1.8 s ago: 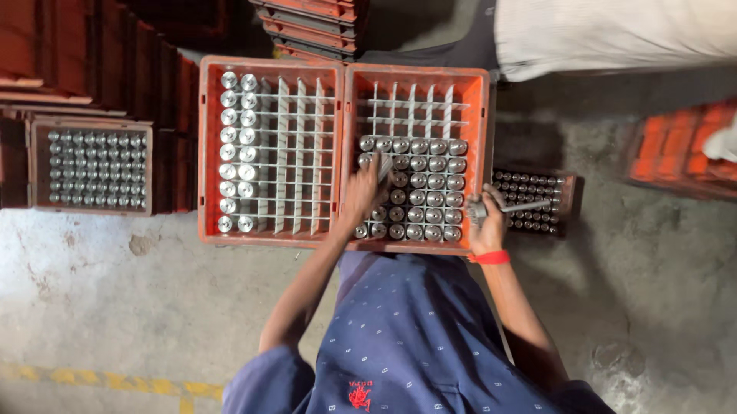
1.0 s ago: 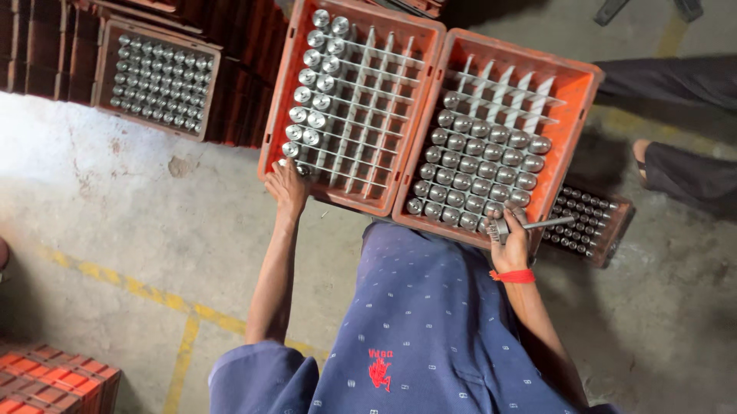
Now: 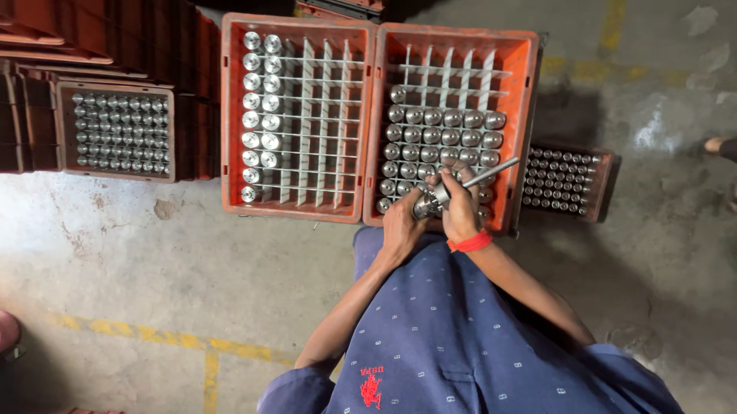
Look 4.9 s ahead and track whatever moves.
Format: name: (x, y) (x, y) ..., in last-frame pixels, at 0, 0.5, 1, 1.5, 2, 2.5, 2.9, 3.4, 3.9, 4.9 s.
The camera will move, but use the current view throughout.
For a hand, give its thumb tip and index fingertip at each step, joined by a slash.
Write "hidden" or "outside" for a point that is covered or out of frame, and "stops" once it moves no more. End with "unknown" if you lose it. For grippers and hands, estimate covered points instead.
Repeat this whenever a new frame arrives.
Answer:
metal gauge with round head and long rod: (458, 187) (468, 186) (525, 194) (520, 205) (482, 206) (469, 186) (480, 194) (534, 198) (540, 209) (475, 195)
shiny steel cylinder: (423, 207) (440, 204) (413, 95) stops
shiny steel cylinder: (251, 175) (251, 175) (251, 175) (251, 175) (240, 185) (424, 206) (451, 212) (431, 98) (437, 95) (437, 95)
shiny steel cylinder: (249, 193) (249, 193) (249, 193) (249, 193) (249, 193) (249, 193) (249, 193) (249, 193) (249, 193) (390, 183)
left hand: (428, 215)/(421, 197) (448, 217)/(429, 194) (394, 106)/(421, 75) (276, 178)/(262, 160) (254, 186)/(234, 176) (425, 216)/(422, 197) (463, 229)/(454, 209) (420, 106)/(439, 74) (295, 162)/(294, 142) (406, 190)/(394, 186)
right hand: (446, 173)/(445, 164) (458, 171)/(456, 163) (514, 171)/(515, 164) (509, 185)/(510, 179) (465, 192)/(463, 184) (452, 176)/(449, 167) (463, 184)/(459, 176) (525, 174)/(524, 166) (547, 183)/(536, 184) (460, 183)/(453, 180)

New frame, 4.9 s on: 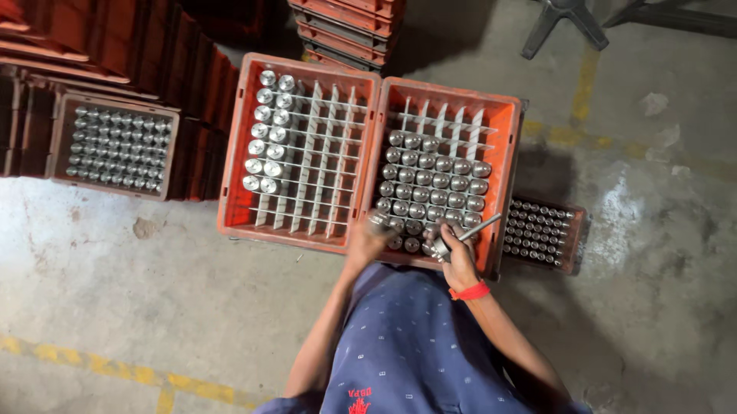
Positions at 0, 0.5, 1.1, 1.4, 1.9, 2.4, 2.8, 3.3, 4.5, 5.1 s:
metal gauge with round head and long rod: (458, 239) (463, 247) (500, 247) (482, 244) (489, 255) (500, 238) (460, 243) (448, 227) (511, 255) (479, 244)
shiny steel cylinder: (379, 221) (435, 256) (435, 157) (452, 152) (454, 148) (442, 154) stops
shiny steel cylinder: (268, 185) (268, 185) (268, 185) (268, 185) (268, 185) (266, 185) (257, 196) (410, 244) (459, 160) (459, 160)
left hand: (393, 229)/(383, 224) (439, 270)/(433, 249) (421, 166)/(424, 143) (424, 156)/(443, 141) (431, 150)/(439, 128) (277, 197)/(259, 172) (274, 199)/(252, 189) (414, 253)/(410, 236) (401, 191)/(404, 163) (265, 188)/(242, 179)
right hand: (445, 226)/(438, 223) (447, 231)/(446, 227) (495, 229)/(496, 222) (469, 226)/(472, 221) (477, 236)/(478, 229) (504, 215)/(490, 223) (450, 226)/(440, 228) (431, 215)/(430, 209) (522, 238)/(511, 233) (471, 230)/(460, 235)

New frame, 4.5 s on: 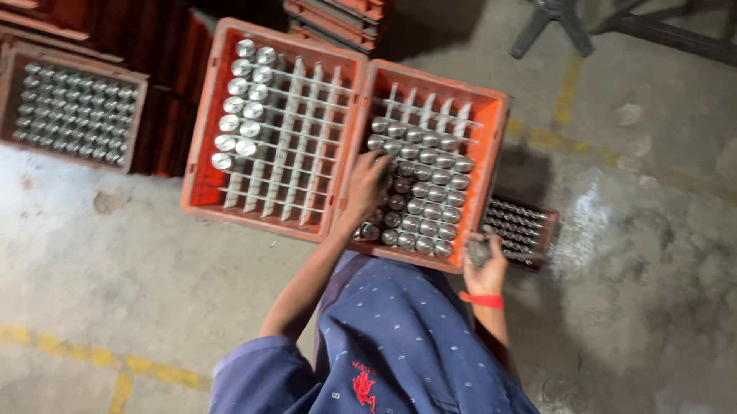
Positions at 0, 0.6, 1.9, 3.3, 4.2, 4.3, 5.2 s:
metal gauge with round head and long rod: (488, 252) (458, 239) (532, 246) (441, 245) (455, 245) (480, 246) (472, 258)
shiny steel cylinder: (221, 161) (222, 165) (443, 181) (463, 152) stops
shiny steel cylinder: (245, 147) (245, 147) (245, 147) (271, 166) (414, 258) (407, 239) (380, 101)
left hand: (383, 180)/(388, 151) (240, 167)/(215, 155) (450, 198)/(438, 164) (311, 169)/(299, 166) (424, 272)/(416, 248) (421, 252)/(410, 224) (311, 163)/(305, 142)
right hand: (500, 235)/(490, 230) (451, 224)/(439, 228) (524, 221)/(524, 215) (440, 228)/(414, 227) (462, 230)/(436, 205) (489, 227)/(463, 200) (480, 241)/(457, 218)

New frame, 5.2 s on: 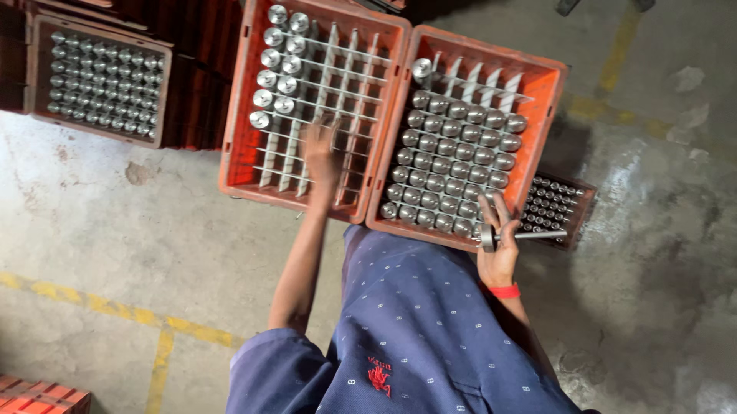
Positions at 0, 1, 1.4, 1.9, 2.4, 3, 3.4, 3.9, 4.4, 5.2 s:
metal gauge with round head and long rod: (509, 237) (477, 208) (492, 237) (580, 235) (557, 237) (508, 220) (480, 216) (480, 229) (564, 237) (570, 260)
shiny steel cylinder: (259, 120) (417, 219) (451, 243) (446, 136) (448, 83) stops
shiny steel cylinder: (283, 105) (283, 105) (283, 105) (283, 105) (283, 105) (279, 99) (349, 157) (438, 238) (461, 131) (483, 95)
left hand: (342, 136)/(338, 113) (419, 226)/(417, 207) (452, 258)/(455, 235) (453, 151)/(447, 116) (410, 105)/(427, 80) (301, 103)/(282, 82) (374, 165)/(365, 160) (441, 251)/(442, 227) (462, 148)/(456, 113) (425, 107)/(421, 90)
right hand: (519, 220)/(495, 195) (485, 188)/(453, 166) (494, 221)/(461, 191) (599, 223)/(596, 192) (573, 224)/(555, 194) (518, 203)/(498, 179) (486, 197)/(463, 174) (479, 213)/(449, 182) (579, 223)/(560, 194) (581, 244)/(560, 220)

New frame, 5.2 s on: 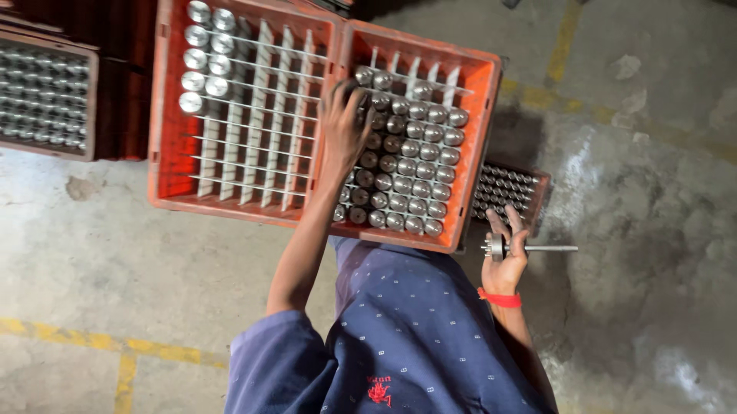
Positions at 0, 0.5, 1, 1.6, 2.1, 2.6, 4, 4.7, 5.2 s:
metal gauge with round head and long rod: (521, 247) (462, 222) (433, 210) (442, 216) (468, 216) (500, 230) (426, 214) (453, 234) (517, 244)
shiny steel cylinder: (190, 102) (198, 98) (282, 176) (400, 229) (421, 225) (399, 82) stops
shiny steel cylinder: (217, 86) (217, 86) (217, 86) (217, 86) (217, 86) (217, 86) (364, 219) (416, 238) (435, 104)
left hand: (369, 104)/(362, 86) (203, 110)/(188, 80) (290, 157)/(286, 143) (398, 240)/(401, 215) (425, 242)/(419, 216) (374, 94)/(406, 62) (373, 221)/(366, 209) (421, 253)/(422, 232) (436, 121)/(442, 81)
right hand: (529, 231)/(510, 209) (471, 204)/(450, 186) (438, 192)/(414, 177) (444, 197)/(416, 177) (480, 201)/(452, 180) (513, 215)/(495, 190) (431, 195)/(402, 175) (462, 218)/(430, 190) (532, 230)/(518, 201)

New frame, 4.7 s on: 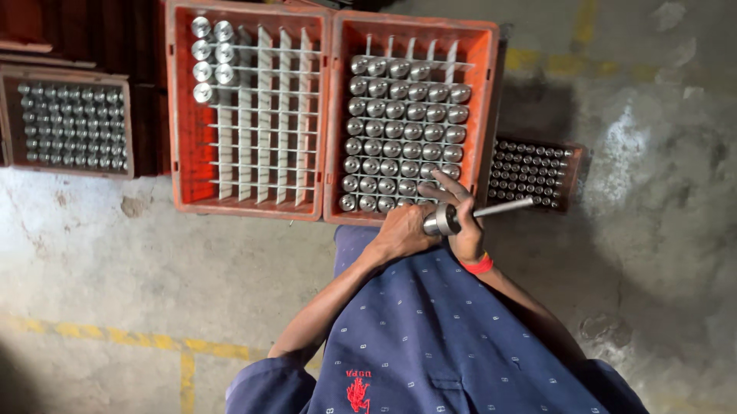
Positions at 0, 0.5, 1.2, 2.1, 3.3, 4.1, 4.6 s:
metal gauge with round head and long rod: (468, 214) (541, 220) (499, 216) (438, 193) (552, 225) (492, 220) (472, 213)
shiny steel cylinder: (432, 223) (442, 85) (444, 70) stops
shiny steel cylinder: (203, 92) (203, 92) (205, 91) (351, 189) (462, 71) stops
shiny steel cylinder: (225, 75) (225, 75) (225, 75) (225, 75) (225, 75) (232, 74) (265, 128)
left hand: (439, 237)/(439, 216) (445, 103)/(446, 61) (249, 101)/(202, 78) (369, 197)/(365, 184) (438, 73)/(465, 48) (250, 75)/(228, 49) (288, 138)/(285, 124)
right hand: (474, 197)/(441, 172) (556, 203)/(539, 175) (508, 198)/(487, 175) (440, 175)/(413, 158) (567, 209)/(549, 180) (502, 202)/(482, 178) (478, 196)/(456, 176)

